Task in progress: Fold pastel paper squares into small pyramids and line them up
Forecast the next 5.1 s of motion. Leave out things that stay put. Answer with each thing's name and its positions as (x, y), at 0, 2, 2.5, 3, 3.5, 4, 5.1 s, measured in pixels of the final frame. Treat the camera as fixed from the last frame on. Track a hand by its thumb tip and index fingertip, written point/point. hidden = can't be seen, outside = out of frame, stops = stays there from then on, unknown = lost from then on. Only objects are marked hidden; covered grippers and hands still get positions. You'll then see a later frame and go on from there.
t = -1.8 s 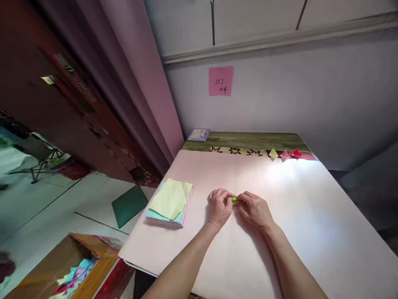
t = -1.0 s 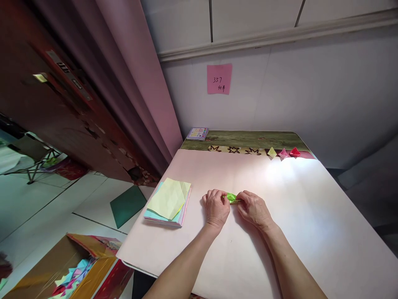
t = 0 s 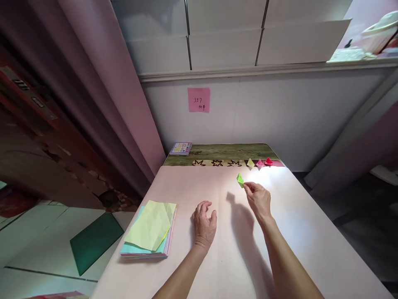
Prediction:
lime green paper pyramid: (240, 179) (243, 164) stops
pale yellow paper square: (151, 225) (157, 228) (189, 219) (220, 211) (220, 212) (221, 215) (218, 214)
right hand: (245, 184)/(244, 185) (177, 232)/(180, 237) unknown

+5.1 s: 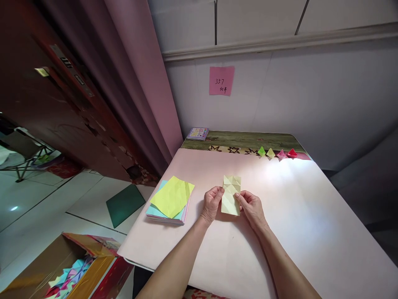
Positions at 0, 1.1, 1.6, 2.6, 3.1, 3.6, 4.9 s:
pale yellow paper square: (231, 195) (219, 185) (225, 185) (226, 193) (225, 195) (229, 193) (236, 201)
left hand: (224, 190)/(228, 191) (215, 187)/(213, 186) (226, 193)/(225, 187) (217, 187)/(218, 187) (218, 187)/(217, 184) (220, 188)/(225, 188) (230, 200)/(234, 197)
right hand: (237, 194)/(237, 200) (231, 202)/(230, 194) (237, 194)/(239, 194) (233, 198)/(234, 203) (232, 200)/(232, 204) (233, 197)/(233, 200) (242, 191)/(241, 194)

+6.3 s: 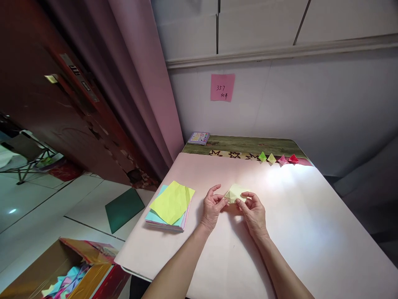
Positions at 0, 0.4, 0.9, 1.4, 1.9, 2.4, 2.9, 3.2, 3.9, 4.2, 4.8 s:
pale yellow paper square: (234, 194) (233, 193) (236, 196) (232, 202) (235, 202) (234, 201) (234, 198) (229, 199) (230, 199) (231, 199) (239, 205)
left hand: (228, 199)/(221, 187) (231, 202)/(228, 207) (233, 205)/(234, 199) (233, 204)/(233, 200) (237, 209)/(232, 200) (231, 202)/(225, 192) (231, 203)/(230, 201) (227, 200)/(227, 199) (226, 199)/(228, 197) (227, 200)/(231, 195) (230, 212)/(238, 195)
right hand: (238, 199)/(242, 196) (234, 203)/(241, 188) (246, 196)/(246, 187) (239, 199)/(238, 193) (239, 201)/(238, 201) (235, 203)/(235, 204) (233, 204)/(235, 204) (240, 202)/(232, 202) (236, 201)/(233, 203) (234, 204)/(233, 207) (239, 202)/(238, 207)

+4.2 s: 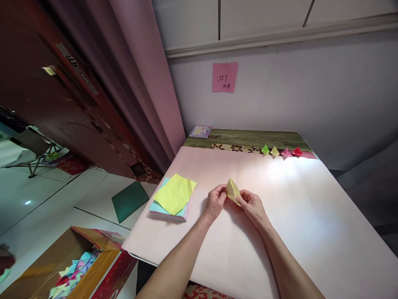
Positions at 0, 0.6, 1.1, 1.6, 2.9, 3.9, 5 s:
pale yellow paper square: (233, 191) (240, 197) (225, 184) (233, 194) stops
left hand: (229, 192)/(233, 187) (231, 204)/(240, 187) (230, 192)/(234, 192) (232, 194)/(232, 197) (230, 192)/(231, 191) (230, 194)/(232, 192) (232, 195)/(232, 195)
right hand: (235, 195)/(234, 198) (240, 194)/(239, 199) (247, 187)/(240, 191) (238, 193)/(239, 200) (239, 195)/(240, 186) (241, 195)/(240, 195) (239, 197)/(235, 192)

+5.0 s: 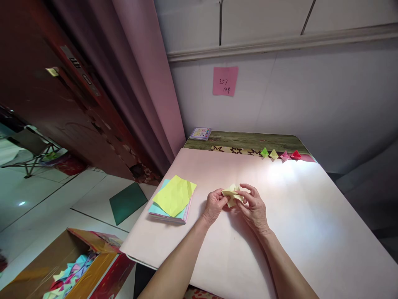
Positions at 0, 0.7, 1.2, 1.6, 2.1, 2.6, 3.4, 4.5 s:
left hand: (232, 198)/(232, 197) (233, 200)/(232, 197) (232, 199)/(229, 188) (233, 198)/(230, 193) (231, 198)/(227, 190) (233, 201)/(229, 189) (233, 197)/(233, 198) (230, 196)/(228, 195)

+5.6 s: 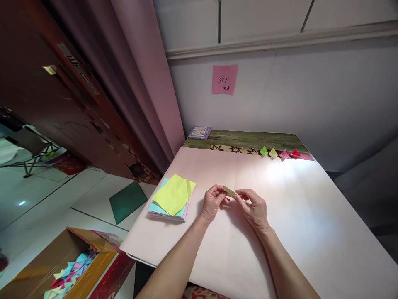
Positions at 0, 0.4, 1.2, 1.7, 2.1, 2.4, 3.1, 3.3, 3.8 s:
left hand: (228, 193)/(226, 192) (231, 195)/(227, 193) (231, 196)/(229, 194) (232, 195)/(229, 194) (232, 197)/(229, 194) (232, 197)/(230, 194) (233, 198)/(231, 195) (232, 197)/(230, 195) (234, 201)/(233, 192)

